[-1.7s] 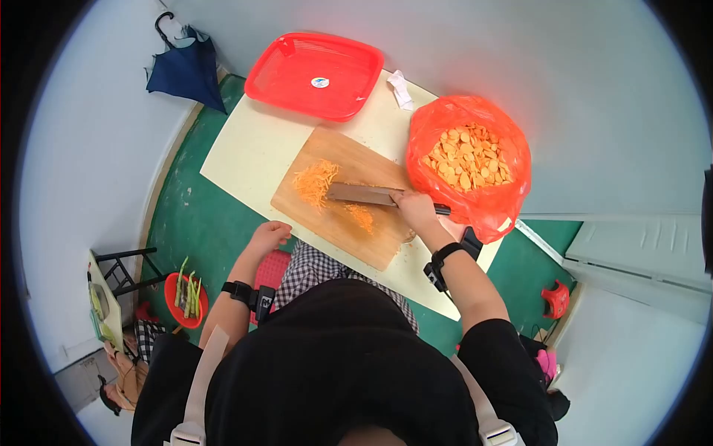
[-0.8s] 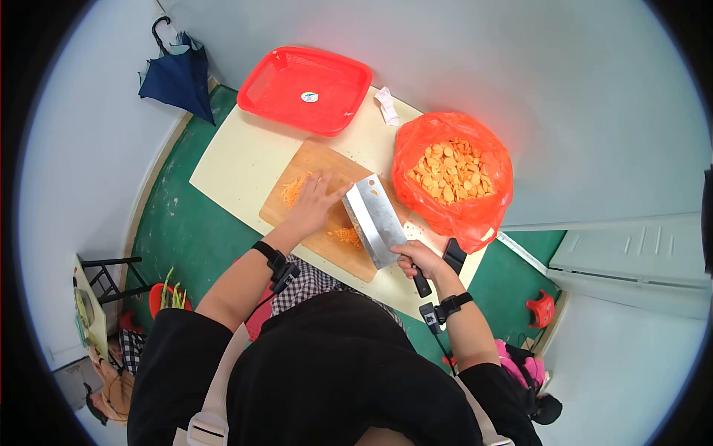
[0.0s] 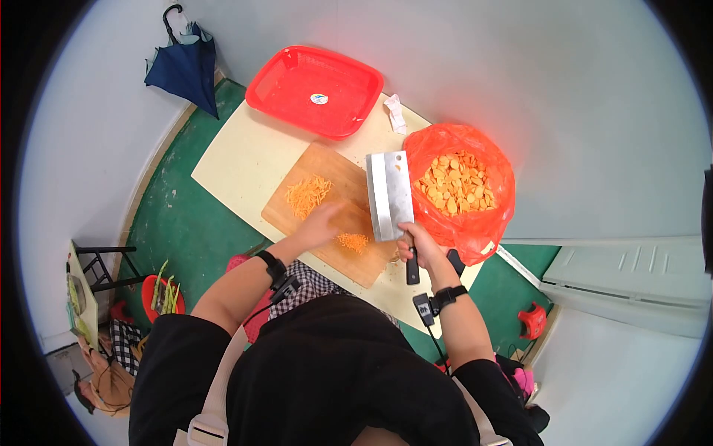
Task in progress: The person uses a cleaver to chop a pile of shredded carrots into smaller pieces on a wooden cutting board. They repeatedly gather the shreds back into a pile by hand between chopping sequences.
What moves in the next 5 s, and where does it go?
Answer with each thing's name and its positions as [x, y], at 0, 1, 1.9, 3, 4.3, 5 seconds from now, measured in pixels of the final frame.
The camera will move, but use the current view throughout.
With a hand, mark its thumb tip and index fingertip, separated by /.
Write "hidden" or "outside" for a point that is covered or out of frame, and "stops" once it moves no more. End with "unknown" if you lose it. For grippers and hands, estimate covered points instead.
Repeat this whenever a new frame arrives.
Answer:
steel cleaver with black handle: [392, 203] [402, 211] [404, 245] [333, 256] [366, 251] [358, 252]
left hand: [333, 230]/[352, 208] [356, 238]/[354, 234] [311, 203]/[302, 186] [308, 198]/[307, 188] [340, 231]/[351, 215] [342, 236]/[348, 232]
right hand: [401, 222]/[402, 231] [411, 227]/[411, 245] [405, 267]/[405, 279] [343, 278]/[349, 289] [363, 277]/[363, 286] [359, 284]/[362, 286]

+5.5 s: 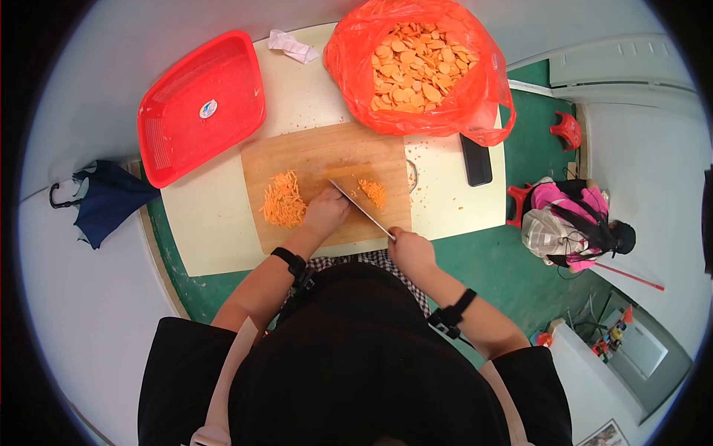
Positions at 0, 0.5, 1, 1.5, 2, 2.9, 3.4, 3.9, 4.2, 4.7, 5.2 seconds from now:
steel cleaver with black handle: [365, 213] [353, 205] [350, 202] [355, 205] [367, 207] [374, 203] [373, 206] [374, 211] [378, 211] [367, 209] [375, 212]
right hand: [390, 240]/[394, 237] [379, 232]/[381, 227] [377, 232]/[380, 230] [383, 230]/[388, 229] [391, 233]/[396, 235] [394, 229]/[398, 227] [393, 232]/[395, 229] [398, 236]/[399, 234] [404, 239]/[406, 236] [391, 234]/[394, 233] [400, 238]/[402, 235]

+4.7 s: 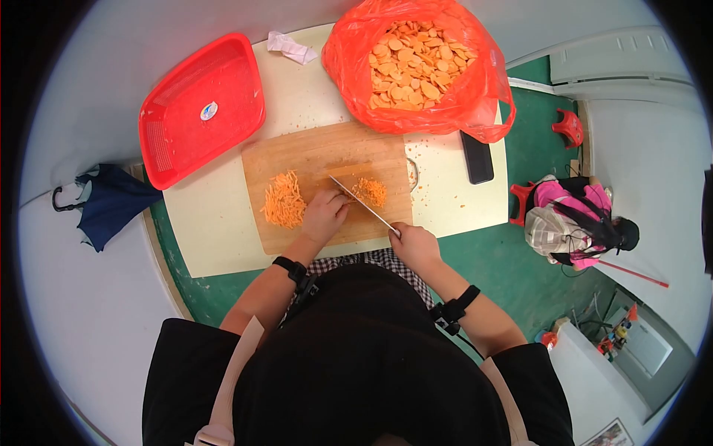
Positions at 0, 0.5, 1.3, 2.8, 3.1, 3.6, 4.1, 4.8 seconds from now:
steel cleaver with black handle: [368, 207] [375, 210] [367, 213] [381, 212] [370, 216] [362, 213] stops
right hand: [392, 233]/[395, 231] [401, 237]/[403, 234] [399, 241]/[403, 240] [411, 238]/[414, 236] [402, 242]/[405, 239] [397, 237]/[398, 232] [391, 232]/[393, 230] [392, 236]/[397, 234]

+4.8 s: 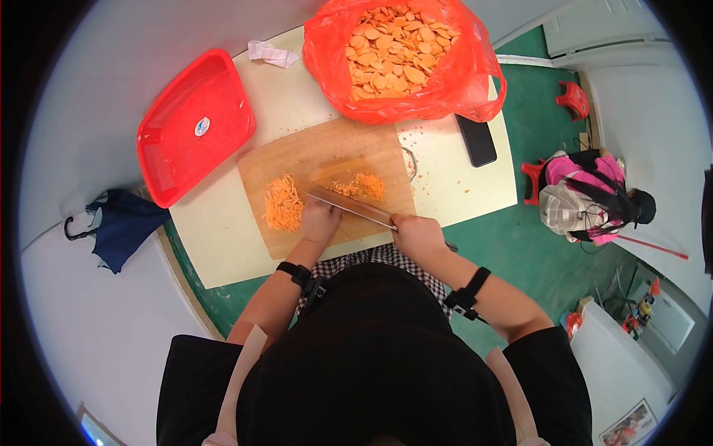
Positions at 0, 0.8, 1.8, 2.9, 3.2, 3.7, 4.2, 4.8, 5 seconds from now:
steel cleaver with black handle: [356, 207] [353, 206] [364, 216] [364, 215] [360, 212] [350, 208] [380, 207] [371, 211] [370, 211]
right hand: [394, 230]/[399, 228] [390, 227]/[393, 224] [398, 239]/[404, 237] [399, 235]/[403, 232] [399, 232]/[402, 229] [387, 228]/[390, 225] [412, 224]/[413, 222] [405, 227]/[408, 226] [404, 228]/[405, 226]

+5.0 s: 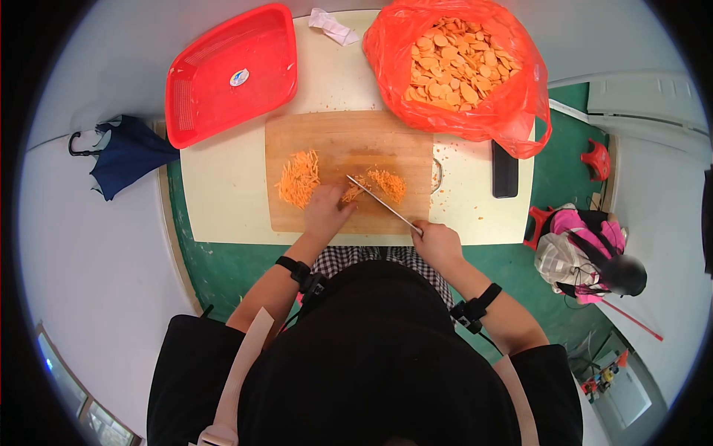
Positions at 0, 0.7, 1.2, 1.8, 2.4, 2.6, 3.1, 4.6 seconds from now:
steel cleaver with black handle: [387, 206] [388, 197] [387, 198] [382, 207] [378, 206] [367, 200] [373, 203] [376, 216]
right hand: [415, 232]/[416, 230] [411, 224]/[413, 225] [413, 224]/[415, 225] [412, 233]/[415, 231] [409, 230]/[412, 229] [402, 224]/[405, 221] [403, 229]/[407, 227] [410, 242]/[415, 240]

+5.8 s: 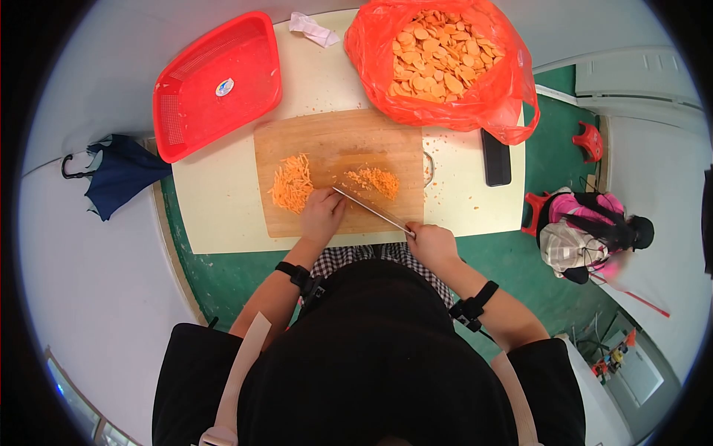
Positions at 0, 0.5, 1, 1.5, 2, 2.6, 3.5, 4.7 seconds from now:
steel cleaver with black handle: [377, 213] [378, 213] [371, 212] [370, 213] [361, 208] [356, 206] [380, 209] [371, 220]
right hand: [410, 235]/[412, 233] [412, 235]/[415, 234] [406, 236]/[409, 233] [406, 236]/[410, 234] [398, 231]/[403, 229] [391, 229]/[394, 227] [412, 232]/[413, 232] [408, 244]/[414, 242]

